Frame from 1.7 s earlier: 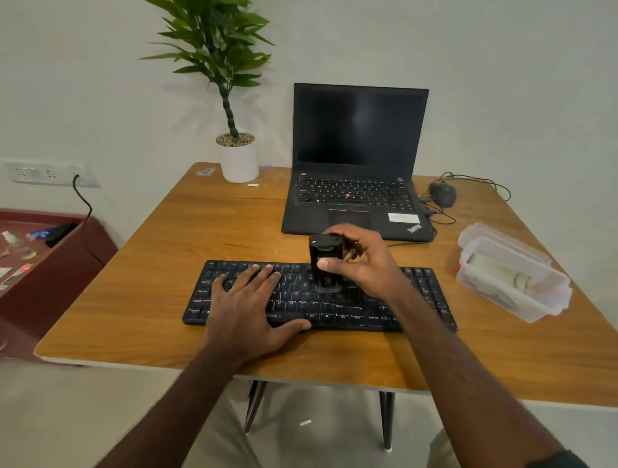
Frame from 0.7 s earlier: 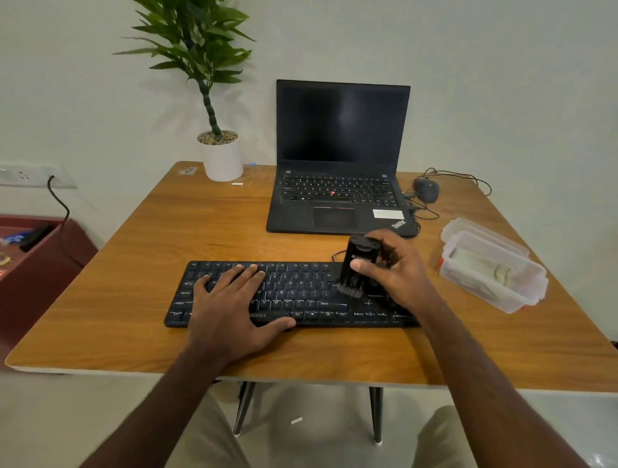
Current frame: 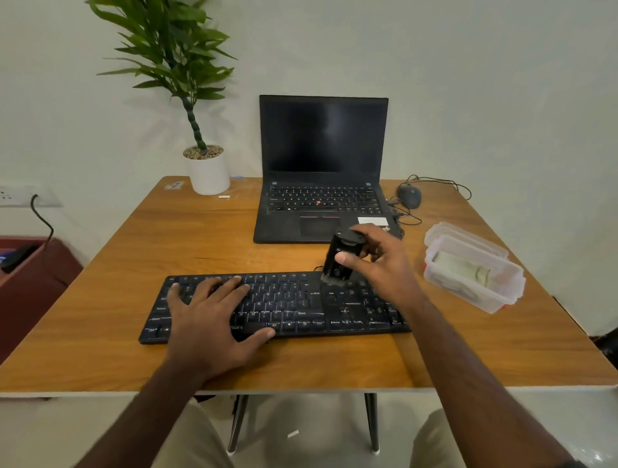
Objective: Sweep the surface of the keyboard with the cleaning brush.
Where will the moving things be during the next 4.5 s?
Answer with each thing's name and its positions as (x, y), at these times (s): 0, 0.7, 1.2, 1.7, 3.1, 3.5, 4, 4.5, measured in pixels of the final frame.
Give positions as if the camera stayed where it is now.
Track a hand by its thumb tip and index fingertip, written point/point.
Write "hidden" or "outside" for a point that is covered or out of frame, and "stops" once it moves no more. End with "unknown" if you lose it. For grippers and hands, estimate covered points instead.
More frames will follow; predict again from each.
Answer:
black cleaning brush: (343, 257) (343, 268) (383, 257) (409, 265) (374, 276) (377, 275) (354, 274) (235, 279)
left hand: (273, 328)/(245, 289) (313, 331)/(276, 293) (340, 329)/(313, 264) (329, 334)/(315, 267) (326, 336)/(314, 267) (326, 337)/(314, 268) (250, 332)/(236, 257) (171, 352)/(165, 284)
right hand: (338, 256)/(342, 236) (337, 269)/(337, 250) (383, 254)/(381, 237) (406, 262)/(402, 247) (370, 274)/(365, 256) (374, 272)/(370, 257) (348, 273)/(347, 253) (228, 282)/(232, 261)

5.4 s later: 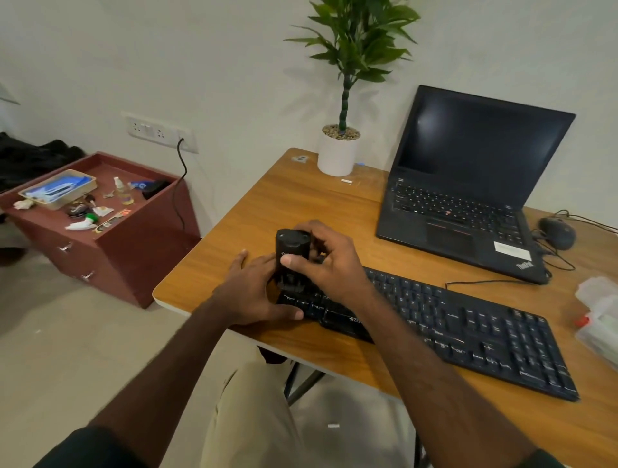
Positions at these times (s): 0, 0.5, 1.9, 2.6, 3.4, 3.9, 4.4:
black cleaning brush: (293, 260) (316, 264) (339, 273) (348, 277) (380, 284) (383, 282) (387, 285)
right hand: (285, 257)/(290, 235) (309, 260)/(313, 241) (333, 272)/(339, 249) (344, 274)/(353, 259) (372, 281)/(383, 268) stops

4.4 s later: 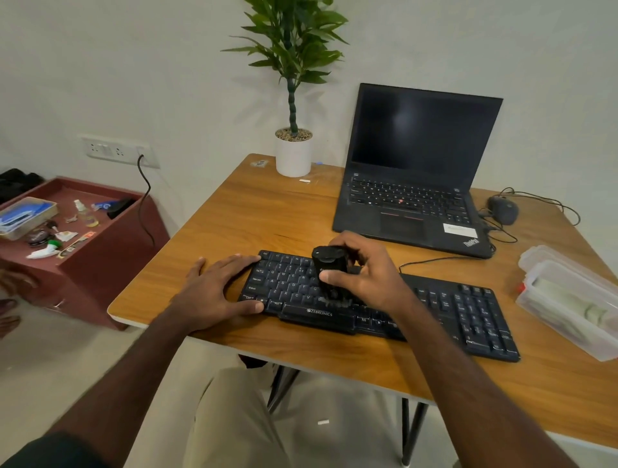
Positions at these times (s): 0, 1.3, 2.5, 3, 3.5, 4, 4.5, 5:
black cleaning brush: (332, 274) (381, 281) (368, 276) (393, 286) (377, 281) (380, 283) (418, 287) (395, 273)
left hand: (260, 303)/(257, 254) (261, 302)/(259, 254) (344, 319)/(309, 273) stops
right hand: (322, 275)/(328, 259) (372, 280)/(375, 264) (360, 275)/(362, 256) (383, 284)/(383, 266) (369, 280)/(368, 260) (374, 281)/(374, 263) (416, 282)/(415, 263) (393, 267)/(394, 250)

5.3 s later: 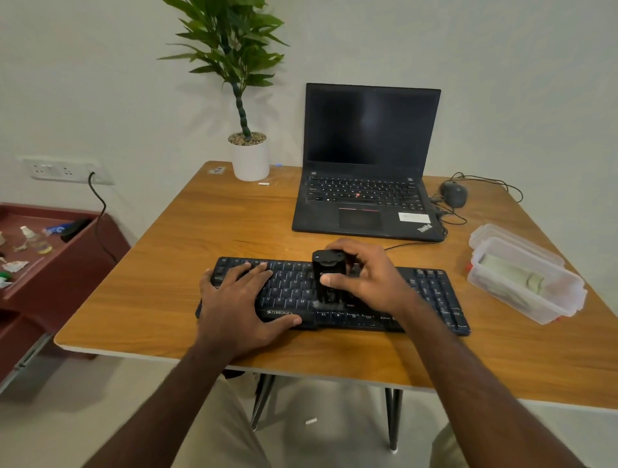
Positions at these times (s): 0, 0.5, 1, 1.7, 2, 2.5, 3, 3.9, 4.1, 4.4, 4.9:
black cleaning brush: (329, 278) (362, 277) (406, 273) (409, 279) (432, 264) (456, 288) (435, 286) (473, 283) (464, 279) (483, 285) (430, 278)
black external keyboard: (332, 294) (331, 296) (333, 295) (319, 299) stops
left hand: (299, 315)/(269, 274) (300, 315)/(269, 274) (319, 318)/(286, 272) (355, 333)/(340, 260) (365, 335)/(350, 256) (373, 337)/(357, 262) stops
right hand: (322, 274)/(321, 257) (355, 273)/(355, 255) (398, 268)/(403, 253) (399, 278)/(403, 257) (429, 259)/(431, 240) (451, 281)/(444, 265) (429, 280)/(424, 265) (464, 276)/(465, 261) (463, 271)/(461, 259) (480, 275)/(479, 262) (422, 274)/(424, 256)

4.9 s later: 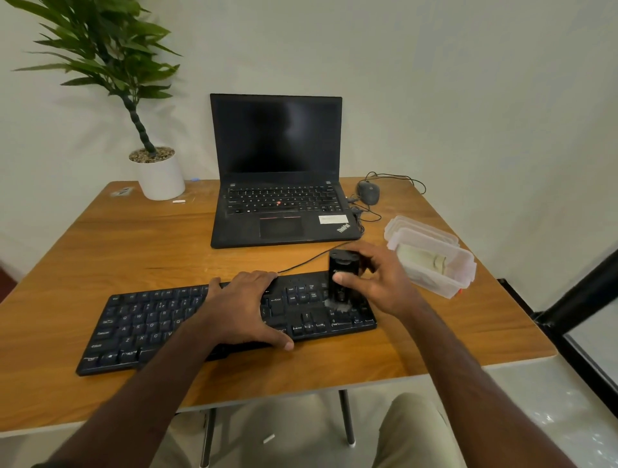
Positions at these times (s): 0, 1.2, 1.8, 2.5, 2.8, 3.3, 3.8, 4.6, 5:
black cleaning brush: (343, 278) (370, 282) (378, 279) (365, 283) (353, 276) (228, 300) (210, 301) (92, 335) (140, 326)
black external keyboard: (236, 317) (233, 317) (234, 318) (234, 318) (235, 318) (244, 315) (255, 311) stops
left hand: (295, 344)/(278, 271) (295, 345)/(278, 271) (295, 344)/(278, 271) (295, 344)/(278, 270) (293, 346)/(274, 267) (123, 360)/(113, 291) (120, 394)/(116, 299) (117, 391)/(123, 310) (116, 392)/(116, 300)
right hand: (335, 275)/(335, 257) (366, 276)/(367, 261) (373, 273)/(382, 265) (357, 278)/(365, 265) (346, 271)/(357, 260) (225, 296)/(233, 278) (203, 299)/(211, 278) (76, 337)/(82, 309) (120, 327)/(121, 304)

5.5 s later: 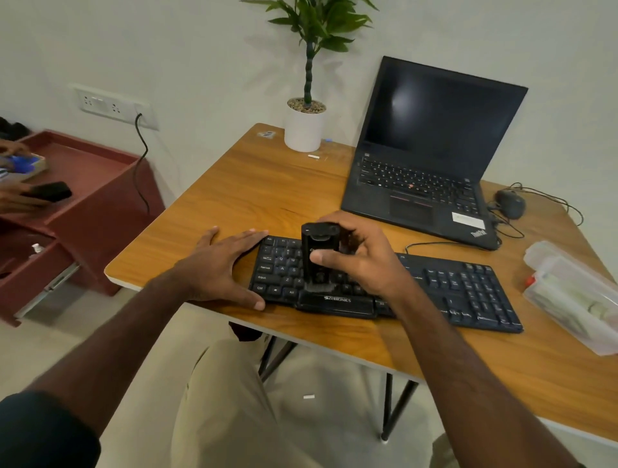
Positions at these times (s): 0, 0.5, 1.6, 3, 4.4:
black cleaning brush: (320, 256) (341, 261) (406, 277) (447, 284) (443, 291)
left hand: (263, 303)/(266, 227) (263, 303)/(267, 228) (264, 302)/(267, 227) (387, 309)/(355, 270) (386, 306)/(345, 264)
right hand: (312, 255)/(312, 234) (333, 258)/(336, 238) (401, 270)/(399, 253) (439, 282)/(446, 262) (440, 288)/(443, 268)

